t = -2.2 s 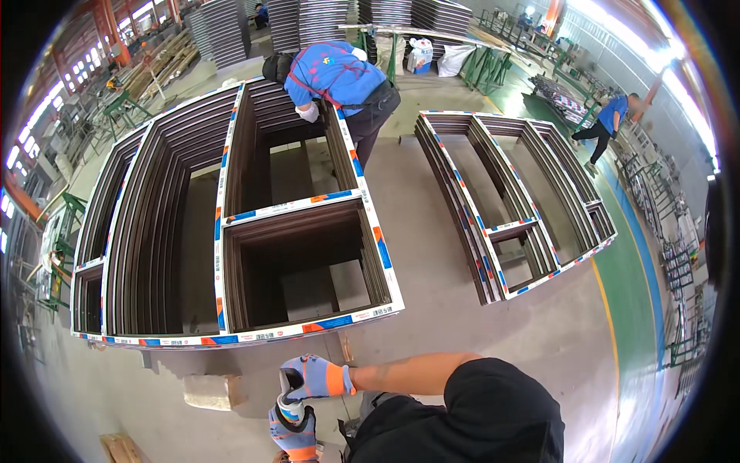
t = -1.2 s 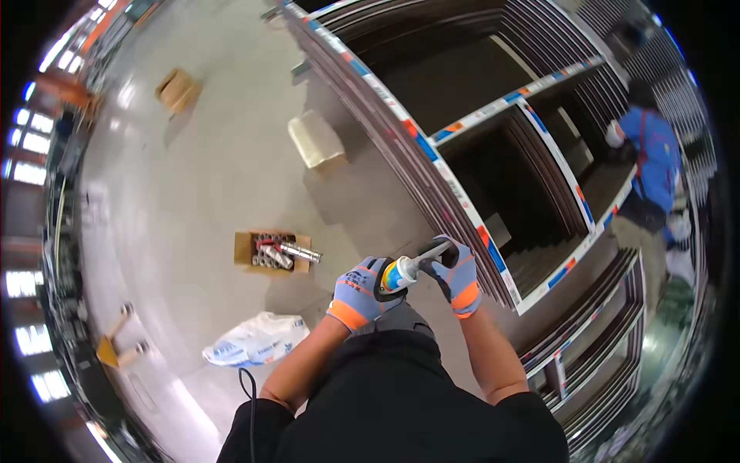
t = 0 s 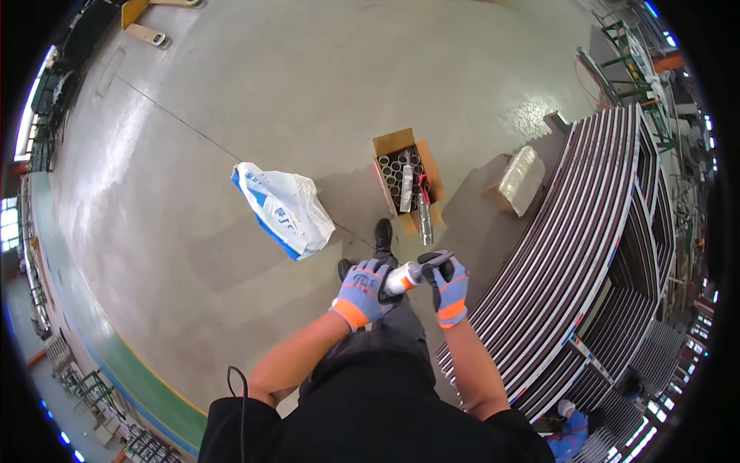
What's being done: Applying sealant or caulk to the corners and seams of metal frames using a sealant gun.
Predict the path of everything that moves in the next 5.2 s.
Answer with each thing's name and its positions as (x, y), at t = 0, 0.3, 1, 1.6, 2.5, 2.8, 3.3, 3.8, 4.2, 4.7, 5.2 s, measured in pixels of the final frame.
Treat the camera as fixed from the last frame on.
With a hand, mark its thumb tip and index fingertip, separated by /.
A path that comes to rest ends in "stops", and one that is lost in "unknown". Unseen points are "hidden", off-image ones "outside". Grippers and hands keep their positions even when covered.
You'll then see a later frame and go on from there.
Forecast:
white sealant cartridge with nozzle: (395, 282) (361, 244) (370, 258) (330, 235) (387, 317) (400, 380) (413, 459) (424, 444) (450, 434) (494, 390) (516, 405)
metal caulking gun with red handle: (424, 211) (424, 211) (430, 217) (476, 182) (403, 367) (389, 404) outside (383, 461) (406, 455) (445, 422) (471, 430)
left hand: (394, 301)/(388, 270) (375, 253)/(353, 240) (383, 263)/(363, 255) (346, 246)/(325, 226) (391, 305)/(393, 290) (407, 382)/(410, 360) outside/(431, 444) (419, 453)/(428, 442) (442, 447)/(448, 437) (488, 419)/(491, 408) (512, 427)/(510, 422)
right hand: (426, 267)/(426, 260) (390, 214)/(388, 208) (428, 191)/(429, 195) (499, 215)/(498, 221) (389, 397)/(401, 391) (373, 424)/(384, 422) (363, 462)/(375, 461) outside outside (402, 426)/(423, 417) (448, 431)/(460, 429)

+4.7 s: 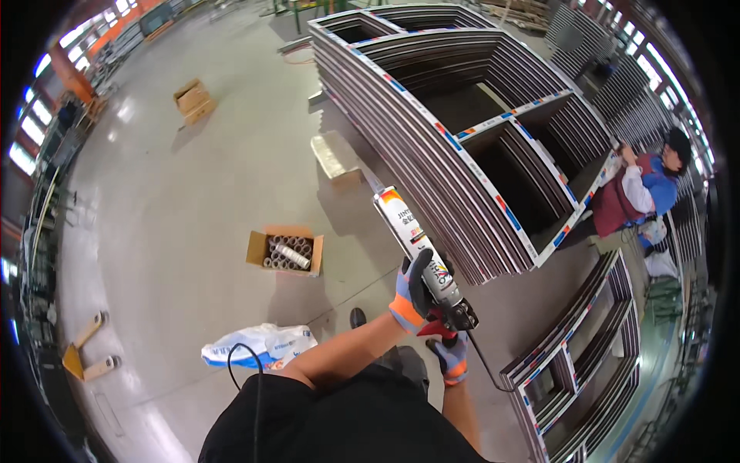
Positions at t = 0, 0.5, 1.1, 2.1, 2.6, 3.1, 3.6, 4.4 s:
white sealant cartridge with nozzle: (410, 237) (471, 212) (495, 180) (518, 163) (518, 153) (519, 144) stops
metal caulking gun with red handle: (449, 299) (496, 265) (517, 222) (529, 194) (524, 178) (525, 167) stops
left hand: (426, 251)/(427, 244) (486, 220)/(489, 222) (517, 183)/(512, 185) (501, 150)/(497, 154) (477, 133)/(469, 125) stops
right hand: (434, 345)/(438, 321) (475, 298)/(481, 284) (501, 257)/(504, 247) (515, 203)/(519, 198) (512, 182)/(514, 178) (512, 170)/(519, 165) (509, 172)/(513, 167) (508, 174)/(512, 169)

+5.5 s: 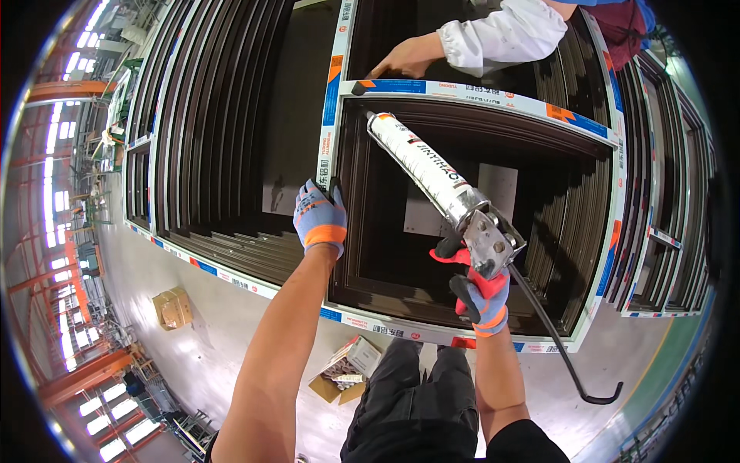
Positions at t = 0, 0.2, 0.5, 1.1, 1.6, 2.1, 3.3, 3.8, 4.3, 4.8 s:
white sealant cartridge with nozzle: (420, 163) (422, 165) (438, 194) (428, 181) (421, 178) (423, 178) (430, 175) (442, 215) (465, 258) (436, 295)
metal caulking gun with red handle: (474, 216) (476, 217) (491, 256) (465, 229) (455, 222) (456, 222) (470, 218) (480, 259) (537, 290) (513, 293)
right hand: (461, 286)/(471, 246) (462, 288)/(473, 253) (483, 315)/(487, 267) (439, 281)/(437, 256) (425, 268)/(423, 248) (426, 270)/(422, 250) (440, 267)/(439, 250) (461, 323)/(462, 281) (528, 352)/(520, 322) (536, 342)/(517, 295)

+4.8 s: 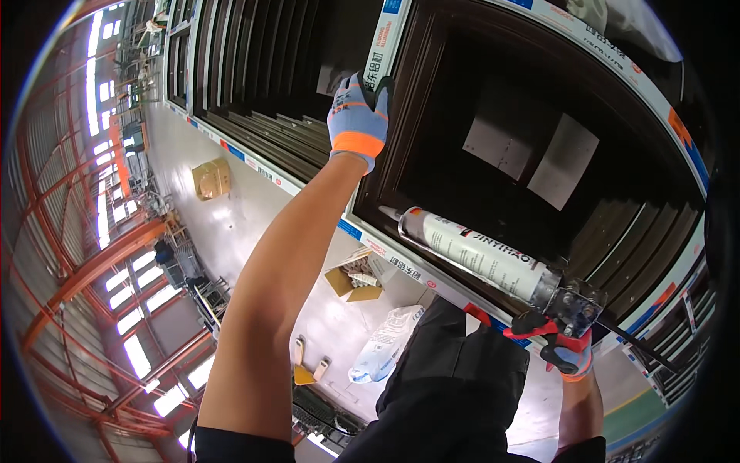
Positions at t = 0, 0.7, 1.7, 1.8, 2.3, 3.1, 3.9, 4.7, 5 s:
white sealant cartridge with nozzle: (472, 251) (449, 246) (459, 242) (461, 242) (462, 242) (469, 221) stops
metal caulking gun with red handle: (550, 292) (530, 273) (537, 281) (540, 283) (544, 279) (536, 244) (539, 235) (535, 240) (540, 249)
right hand: (544, 358)/(553, 295) (531, 335)/(520, 294) (531, 346)/(527, 301) (535, 341)/(532, 293) (543, 333)/(554, 270) (548, 301)/(533, 256) (547, 287)/(537, 247) (548, 291)/(537, 256) (544, 306)/(537, 265)

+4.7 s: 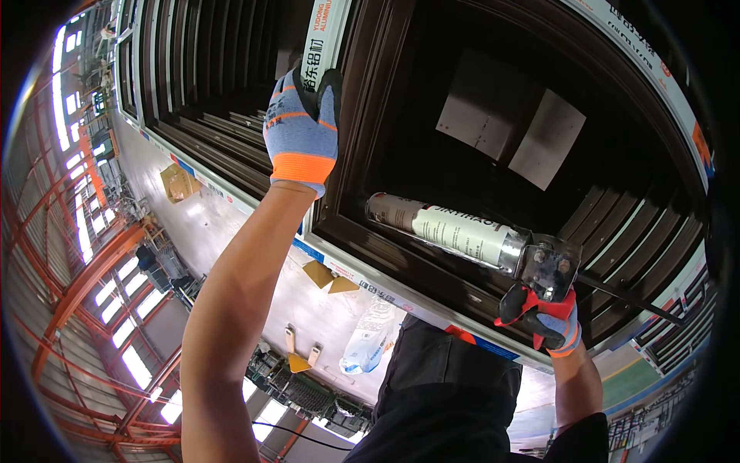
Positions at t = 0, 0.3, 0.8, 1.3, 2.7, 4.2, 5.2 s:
white sealant cartridge with nozzle: (445, 229) (449, 233) (450, 232) (539, 258) (512, 287) (541, 289) (539, 289)
metal caulking gun with red handle: (523, 257) (527, 267) (527, 262) (594, 332) (463, 247) (517, 240) (516, 241)
left hand: (324, 86)/(311, 72) (322, 86)/(309, 74) (328, 83)/(310, 75) (345, 78)/(309, 65) (382, 261)/(442, 190) (432, 272)/(465, 237) (431, 275)/(461, 233)
right hand: (536, 319)/(523, 273) (531, 331)/(524, 282) (531, 338)/(532, 283) (554, 391)/(547, 355) (510, 307)/(552, 300) (530, 313)/(572, 312) (531, 311)/(570, 308)

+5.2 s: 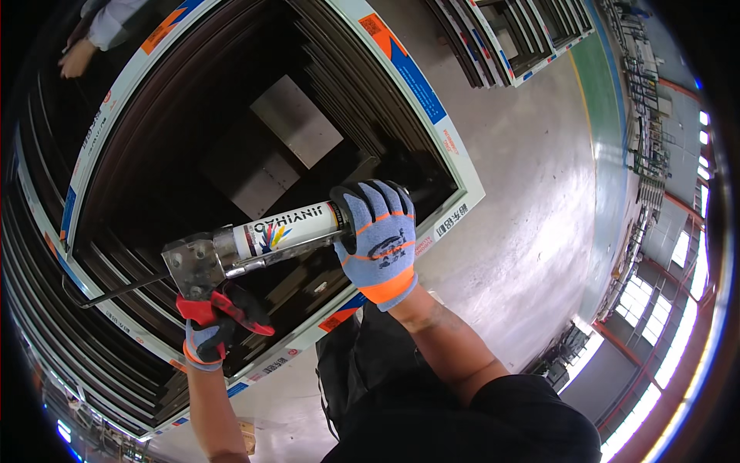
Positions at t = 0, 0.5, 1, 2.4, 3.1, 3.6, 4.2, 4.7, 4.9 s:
white sealant cartridge with nozzle: (306, 226) (295, 253) (298, 231) (308, 214) (308, 211) (308, 214) (285, 221) (296, 302) (310, 368)
metal caulking gun with red handle: (222, 256) (228, 296) (251, 260) (258, 242) (256, 243) (254, 239) (229, 249) (284, 335) (314, 393)
left hand: (229, 332)/(230, 288) (224, 314)/(241, 305) (255, 331)/(259, 287) (259, 313)/(260, 275) (267, 321)/(266, 281) (258, 320)/(255, 282) (230, 321)/(237, 288) (362, 369)/(344, 362) (390, 412)/(357, 403)
right hand: (343, 234)/(338, 191) (329, 251)/(313, 212) (338, 238)/(317, 201) (341, 226)/(326, 184) (340, 224)/(323, 179) (337, 228)/(324, 182) (325, 229)/(311, 187) (325, 284)/(287, 269) (341, 332)/(299, 315)

